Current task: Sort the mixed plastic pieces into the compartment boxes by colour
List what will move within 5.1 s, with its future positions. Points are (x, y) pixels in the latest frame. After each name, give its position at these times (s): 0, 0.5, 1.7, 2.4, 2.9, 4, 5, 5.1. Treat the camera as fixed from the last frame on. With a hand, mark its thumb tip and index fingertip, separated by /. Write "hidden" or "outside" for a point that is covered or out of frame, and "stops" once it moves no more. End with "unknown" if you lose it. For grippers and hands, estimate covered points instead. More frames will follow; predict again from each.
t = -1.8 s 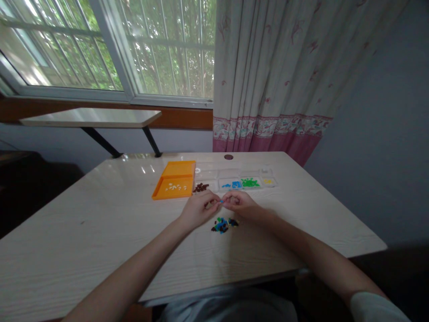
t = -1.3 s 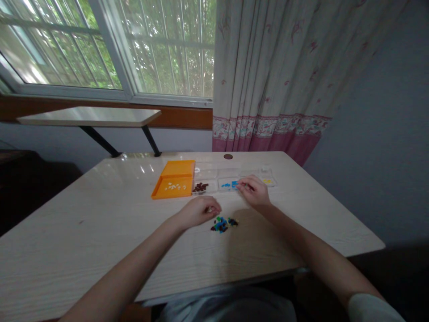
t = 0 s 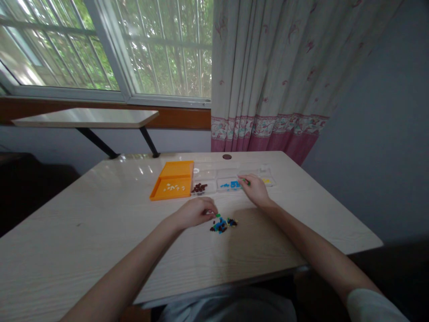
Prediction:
small green plastic piece: (218, 216) (220, 217) (220, 205) (238, 182) (240, 179) hidden hidden hidden
small light blue plastic piece: hidden hidden hidden hidden hidden (221, 199) (236, 184) (236, 184)
left hand: (215, 216)/(217, 217) (217, 220)/(220, 218) (220, 204)/(219, 208) (214, 218)/(223, 220) (217, 215)/(220, 217) (219, 198)/(219, 202) (227, 219)/(231, 218) (226, 213)/(229, 213)
right hand: (240, 181)/(239, 178) (226, 206)/(223, 206) (223, 208)/(221, 203) (240, 185)/(237, 181) (243, 184)/(239, 180) (223, 202)/(222, 201) (237, 187)/(235, 185) (238, 186)/(235, 184)

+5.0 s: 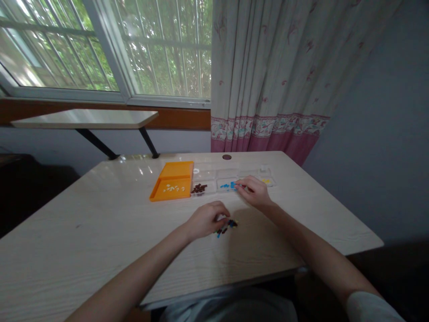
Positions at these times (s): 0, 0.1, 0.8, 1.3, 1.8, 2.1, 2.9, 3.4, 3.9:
small white plastic piece: hidden hidden (221, 198) (223, 199) (223, 201) (215, 196) (210, 189) hidden hidden
small white plastic piece: hidden hidden hidden hidden hidden hidden hidden (233, 219) (227, 207)
left hand: (227, 220)/(231, 219) (226, 214)/(230, 214) (221, 200)/(220, 200) (221, 204)/(220, 203) (220, 204)/(221, 203) (214, 198)/(215, 199) (209, 192)/(209, 192) (176, 188)/(173, 188) (203, 197)/(206, 197)
right hand: (237, 188)/(235, 186) (238, 186)/(235, 185) (227, 201)/(224, 200) (227, 200)/(226, 200) (228, 203)/(228, 203) (230, 204)/(229, 205) (239, 224)/(234, 221) (237, 222)/(235, 219) (230, 208)/(229, 209)

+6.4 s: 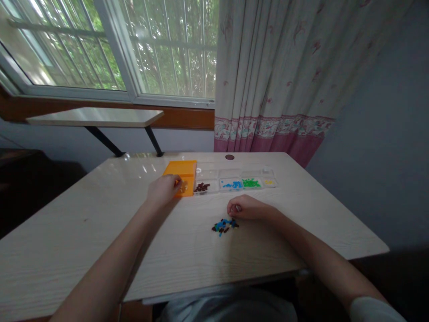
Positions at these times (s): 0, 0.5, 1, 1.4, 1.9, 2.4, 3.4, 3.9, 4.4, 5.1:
small green plastic piece: (230, 216) (225, 199) (224, 201) (223, 200) (236, 189) (241, 184) hidden hidden hidden hidden
small brown plastic piece: hidden hidden hidden hidden hidden hidden hidden (223, 206) (225, 205) (210, 184)
left hand: (180, 183)/(179, 184) (215, 198)/(217, 198) (221, 204)/(223, 205) (221, 202)/(223, 202) (223, 213)/(221, 214) (219, 214)/(221, 216) (219, 220)/(222, 221) (218, 208)/(221, 208) (223, 207)/(225, 207) (207, 188)/(208, 187)
right hand: (234, 215)/(231, 216) (225, 203)/(226, 203) (225, 202)/(224, 205) (226, 203)/(224, 200) (237, 191)/(235, 190) (242, 188)/(239, 187) (249, 184)/(247, 184) (228, 210)/(226, 207) (230, 207)/(227, 206) (238, 217)/(232, 215)

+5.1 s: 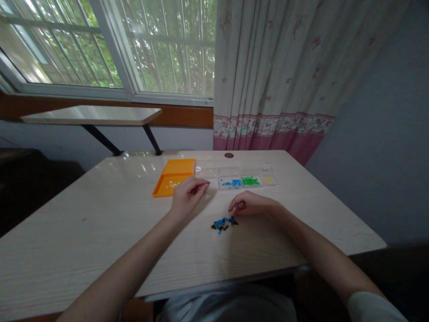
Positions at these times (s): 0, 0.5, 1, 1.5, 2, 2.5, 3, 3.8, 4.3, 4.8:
small brown plastic piece: hidden (231, 215) (229, 210) (225, 198) (223, 198) (211, 188) (209, 186) hidden hidden hidden
small light blue plastic piece: hidden hidden hidden hidden hidden hidden (223, 216) (224, 210) (222, 207) (221, 202)
left hand: (206, 186)/(207, 185) (204, 185)/(205, 184) (196, 184)/(195, 185) (218, 199)/(218, 197) (221, 202)/(221, 200) (210, 192)/(211, 189) (207, 188)/(207, 186) (200, 184)/(200, 181) (220, 208)/(220, 209) (219, 204)/(220, 205)
right hand: (236, 215)/(231, 213) (235, 215)/(231, 216) (233, 211)/(231, 212) (226, 200)/(225, 202) (224, 201)/(223, 204) (224, 211)/(224, 213) (227, 214)/(225, 214) (226, 210)/(225, 210) (225, 205)/(224, 204) (225, 203)/(223, 202)

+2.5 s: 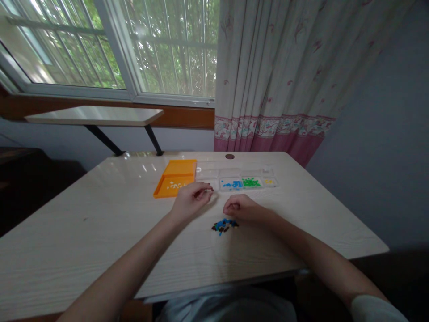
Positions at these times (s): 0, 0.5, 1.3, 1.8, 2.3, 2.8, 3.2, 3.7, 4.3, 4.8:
small light blue plastic piece: hidden (223, 217) (224, 211) (223, 208) (222, 203) (224, 204) (240, 183) (243, 179) hidden hidden
small light blue plastic piece: hidden hidden hidden hidden hidden hidden (221, 224) (222, 219) (222, 213) (220, 205)
left hand: (211, 193)/(212, 191) (208, 190)/(208, 187) (201, 186)/(201, 182) (221, 209)/(221, 211) (220, 205)/(220, 206) (222, 206)/(221, 207) (221, 232)/(218, 226) (222, 224)/(220, 221) (220, 214)/(219, 215) (218, 207)/(220, 206)
right hand: (225, 213)/(225, 214) (228, 215)/(226, 216) (226, 211)/(225, 211) (226, 206)/(225, 205) (226, 205)/(223, 204) (225, 206)/(225, 204) (241, 186)/(240, 184) (246, 181)/(244, 179) (241, 183)/(240, 184) (232, 197)/(230, 195)

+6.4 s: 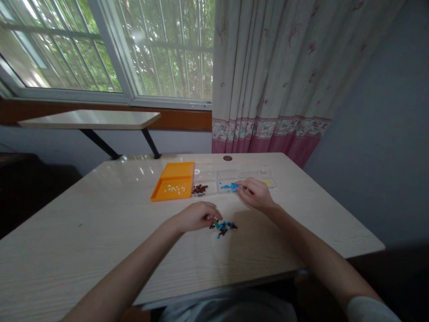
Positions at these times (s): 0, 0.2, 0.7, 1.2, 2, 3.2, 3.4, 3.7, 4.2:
small brown plastic piece: hidden hidden (220, 207) (221, 200) (222, 204) (207, 187) (208, 187) hidden hidden
left hand: (213, 222)/(222, 223) (213, 220)/(221, 223) (219, 207)/(220, 208) (218, 200)/(220, 202) (219, 205)/(219, 205) (205, 191)/(206, 189) (207, 190)/(207, 189) (200, 187)/(199, 187) (208, 195)/(210, 194)
right hand: (239, 190)/(235, 185) (239, 189)/(236, 185) (237, 184)/(235, 177) (223, 204)/(222, 202) (225, 205)/(224, 204) (227, 221)/(226, 219) (227, 217)/(225, 217) (229, 218)/(227, 218) (225, 210)/(225, 210)

